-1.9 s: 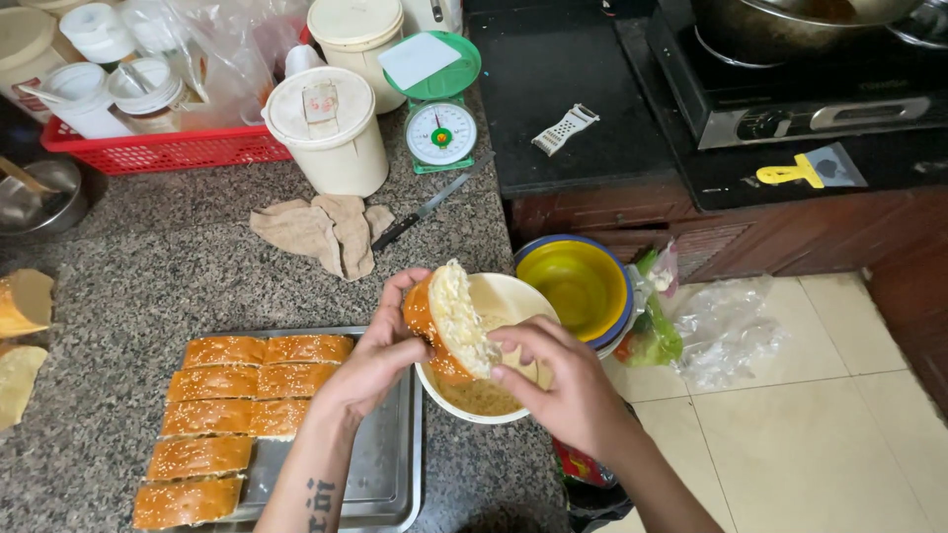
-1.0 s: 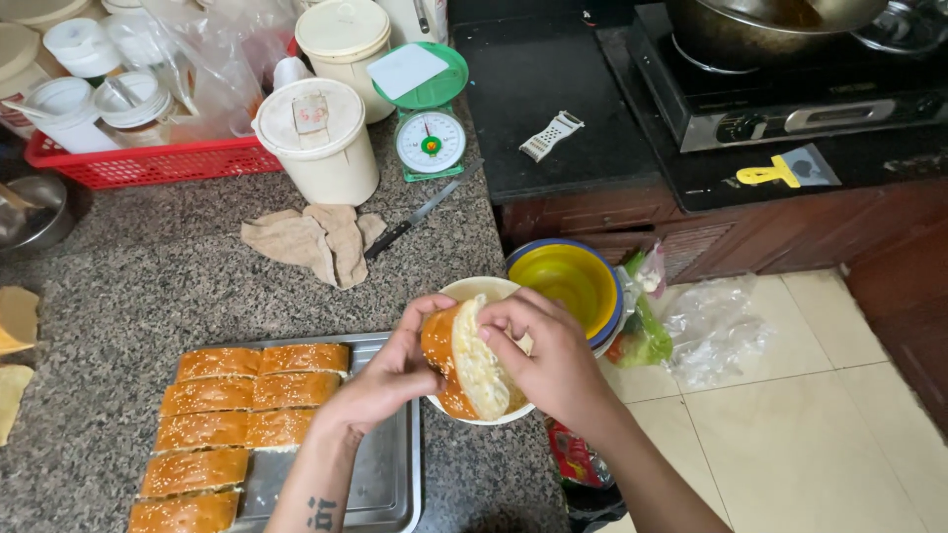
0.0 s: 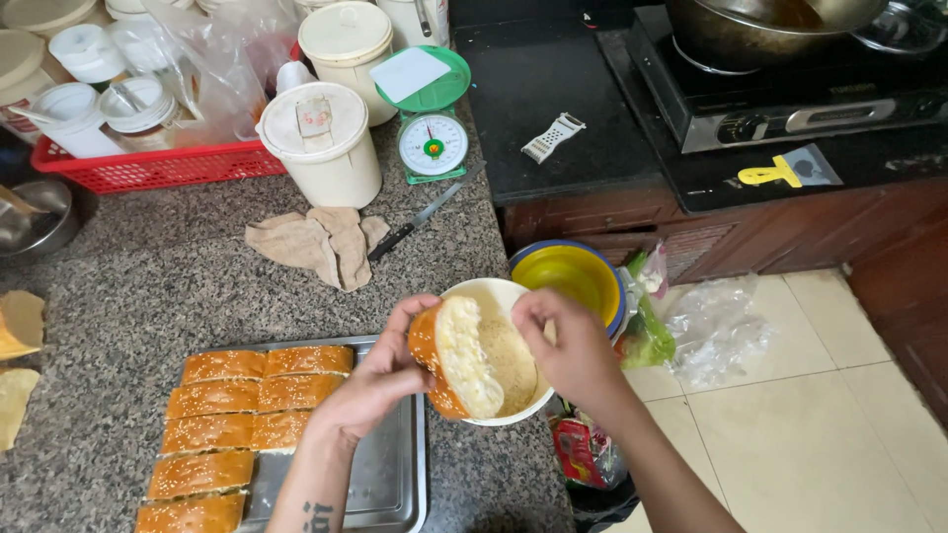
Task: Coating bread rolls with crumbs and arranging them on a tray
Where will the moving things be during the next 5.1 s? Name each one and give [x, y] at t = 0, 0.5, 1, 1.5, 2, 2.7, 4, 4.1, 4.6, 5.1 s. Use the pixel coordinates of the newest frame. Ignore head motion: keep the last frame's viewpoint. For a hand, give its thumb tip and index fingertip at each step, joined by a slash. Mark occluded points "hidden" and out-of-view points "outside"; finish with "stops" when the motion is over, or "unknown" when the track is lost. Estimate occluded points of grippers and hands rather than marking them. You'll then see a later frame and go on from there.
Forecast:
sesame bread slice: [455, 357] [466, 314] [516, 337] [508, 338] [507, 353] [468, 321] [447, 337] [439, 332] [431, 335] [356, 301]
left hand: [425, 388]/[438, 304] [450, 357]/[421, 268] [525, 389]/[543, 275] [500, 379]/[519, 323] [494, 384]/[515, 338] [442, 349]/[452, 274] [421, 366]/[430, 288] [413, 363]/[418, 286] [407, 363]/[402, 283] [350, 323]/[290, 279]
right hand: [518, 320]/[513, 318] [483, 368]/[499, 299] [529, 336]/[518, 289] [584, 288]/[575, 280] [587, 291]/[575, 286] [535, 314]/[527, 294] [514, 351]/[511, 347] [523, 353]/[517, 352] [487, 378]/[477, 336] [416, 337]/[428, 289]

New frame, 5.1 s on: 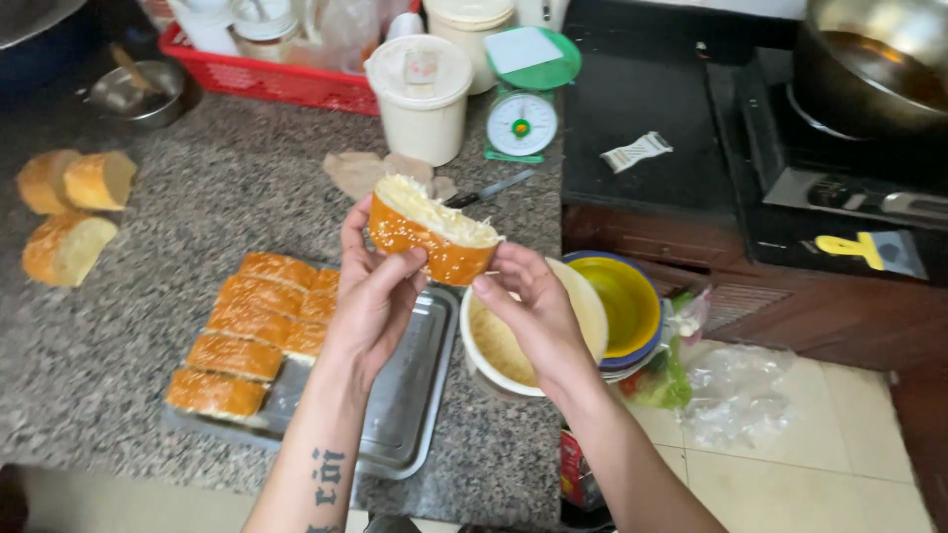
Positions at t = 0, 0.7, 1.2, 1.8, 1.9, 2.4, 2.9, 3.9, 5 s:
sesame bread slice: [431, 232] [278, 310] [303, 392] [306, 378] stops
sesame bread slice: [67, 249] [67, 249] [67, 249] [67, 249] [67, 249] [86, 254] [74, 231] [433, 277] [546, 335]
left hand: [423, 249]/[378, 195] [248, 342]/[237, 289] [270, 423]/[264, 380] [261, 406]/[261, 356] [208, 377]/[210, 324] [41, 273]/[65, 295] [49, 214]/[24, 247] [432, 307]/[388, 206] [532, 363]/[560, 306]
right hand: [475, 284]/[494, 245] [298, 329]/[320, 315] [333, 407]/[336, 405] [341, 397]/[346, 396] [346, 396]/[360, 394] [272, 261]/[274, 265] [279, 263]/[279, 267] [454, 347]/[484, 260] [645, 316]/[634, 308]

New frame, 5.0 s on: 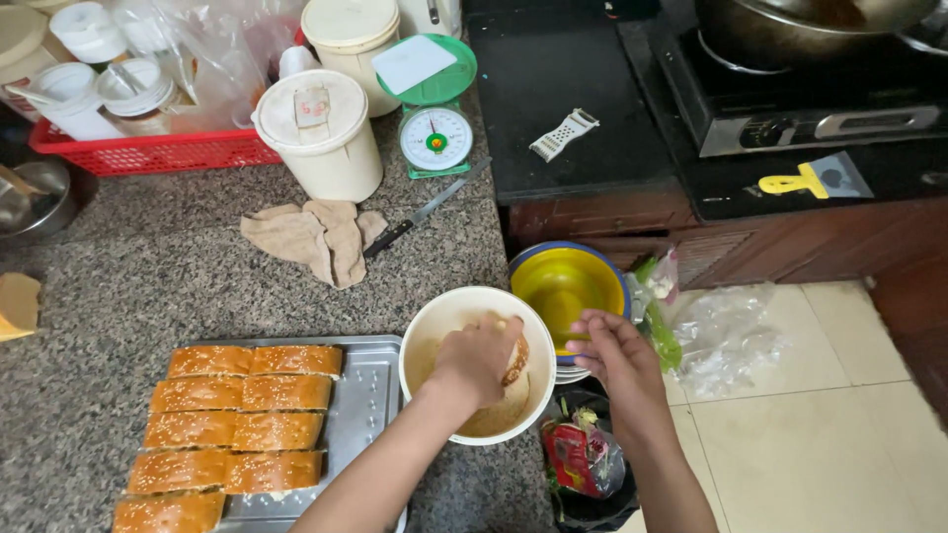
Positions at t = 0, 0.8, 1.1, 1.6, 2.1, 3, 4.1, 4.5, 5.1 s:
sesame bread slice: [508, 355] [442, 346] [449, 346] [507, 363] [509, 373] [438, 348] [514, 370] [496, 350] [506, 371]
left hand: [497, 392]/[514, 324] [407, 376]/[420, 286] [449, 364]/[445, 277] [494, 388]/[515, 347] [502, 371]/[519, 350] [414, 381]/[434, 298] [513, 447]/[546, 299] [487, 409]/[514, 324] [479, 402]/[518, 350]
right hand: [594, 323]/[583, 315] [497, 350]/[491, 323] [545, 334]/[544, 312] [598, 325]/[589, 317] [589, 322]/[578, 317] [462, 375]/[462, 371] [539, 353]/[528, 302] [603, 299]/[592, 283] [607, 300]/[594, 294]

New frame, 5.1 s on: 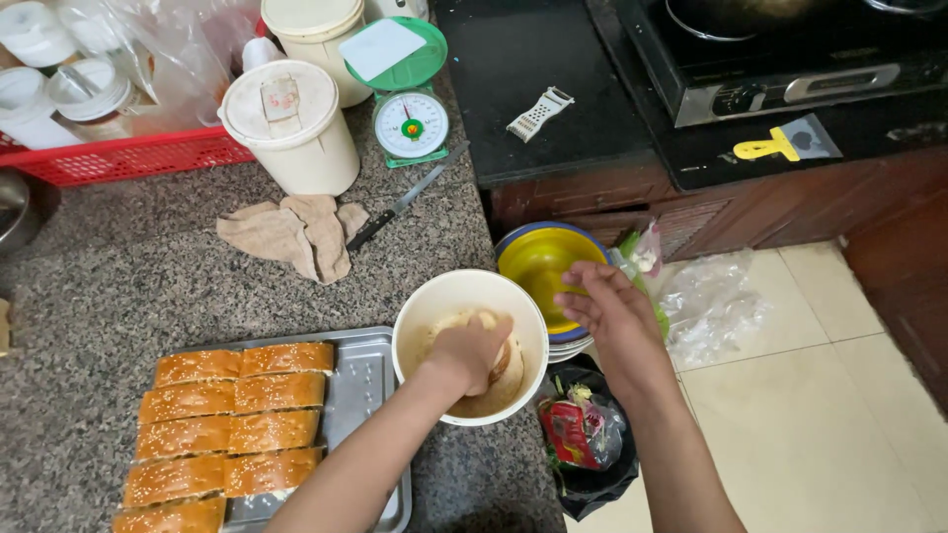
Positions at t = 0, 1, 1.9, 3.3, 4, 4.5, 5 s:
sesame bread slice: [495, 352] [431, 306] [427, 319] [400, 349] [264, 460] [275, 522] [281, 501]
left hand: [470, 386]/[505, 331] [413, 351]/[407, 269] [403, 362]/[405, 276] [373, 393]/[372, 306] [271, 498]/[193, 474] outside outside/[228, 512]
right hand: [589, 273]/[577, 268] [520, 298]/[517, 273] [472, 381]/[471, 357] [461, 370]/[445, 360] [340, 487]/[340, 451] [312, 526]/[315, 518] [309, 497]/[333, 487]

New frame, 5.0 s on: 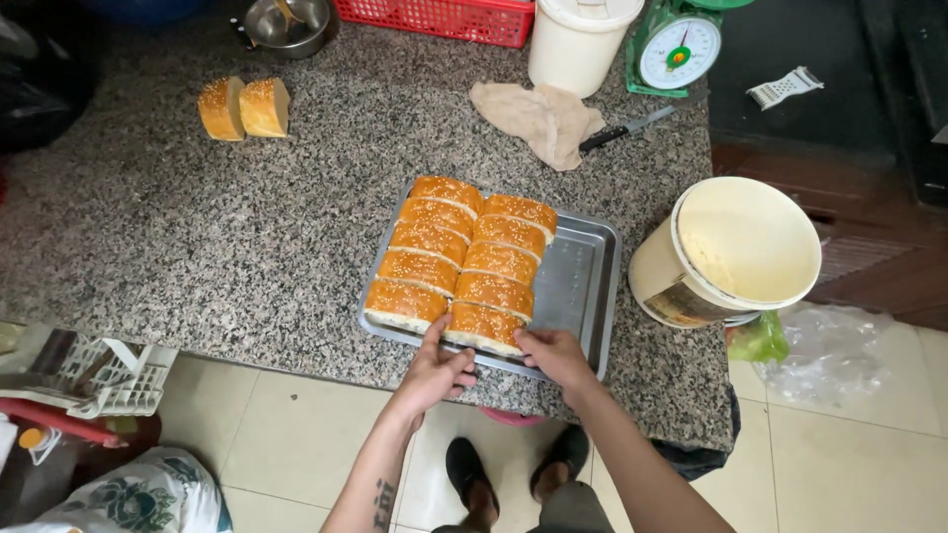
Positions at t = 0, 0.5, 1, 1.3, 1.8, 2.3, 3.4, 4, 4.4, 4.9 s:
sesame bread end piece: [222, 110] [222, 110] [222, 110] [222, 110] [222, 110] [217, 93] [556, 119] [867, 149] [760, 256] [763, 250]
left hand: [472, 353]/[449, 318] [533, 258]/[510, 222] [492, 225]/[475, 168] [265, 198]/[251, 195] [219, 131]/[242, 146] [212, 84]/[207, 137] [548, 105]/[519, 52] [860, 205]/[850, 87] [737, 294]/[747, 254] [729, 287]/[759, 246]
right hand: [513, 334]/[519, 340] [585, 238]/[578, 263] [485, 173]/[450, 169] [405, 118]/[391, 115] [384, 109]/[373, 110] [413, 112]/[405, 109] [568, 179]/[605, 98] [940, 176]/[927, 154] [896, 219]/[890, 209] [889, 228]/[872, 222]

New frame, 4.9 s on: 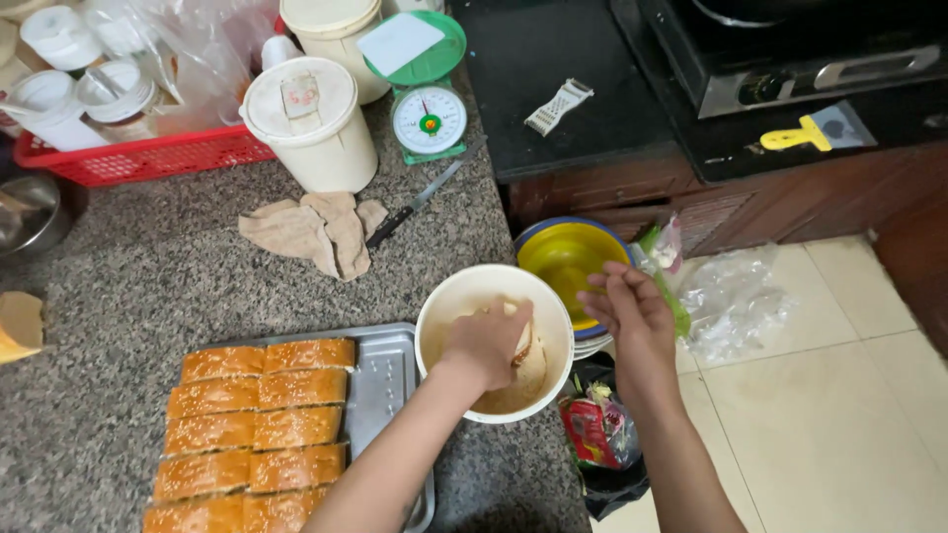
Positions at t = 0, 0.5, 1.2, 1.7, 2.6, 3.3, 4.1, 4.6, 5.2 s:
sesame bread end piece: [515, 335] [500, 321] [463, 336] [455, 363] [448, 318] [499, 344] [516, 339] [523, 348] [486, 329]
left hand: [509, 375]/[528, 317] [504, 368]/[512, 284] [444, 360]/[446, 270] [437, 388]/[442, 287] [446, 349]/[410, 263] [506, 391]/[514, 260] [506, 380]/[523, 311] [491, 376]/[523, 324] [483, 367]/[480, 290]
right hand: [615, 278]/[607, 268] [618, 277]/[609, 268] [529, 318]/[524, 314] [508, 293]/[521, 262] [478, 359]/[507, 297] [536, 309]/[531, 261] [633, 252]/[614, 243] [636, 266]/[615, 259] [631, 274]/[617, 264]

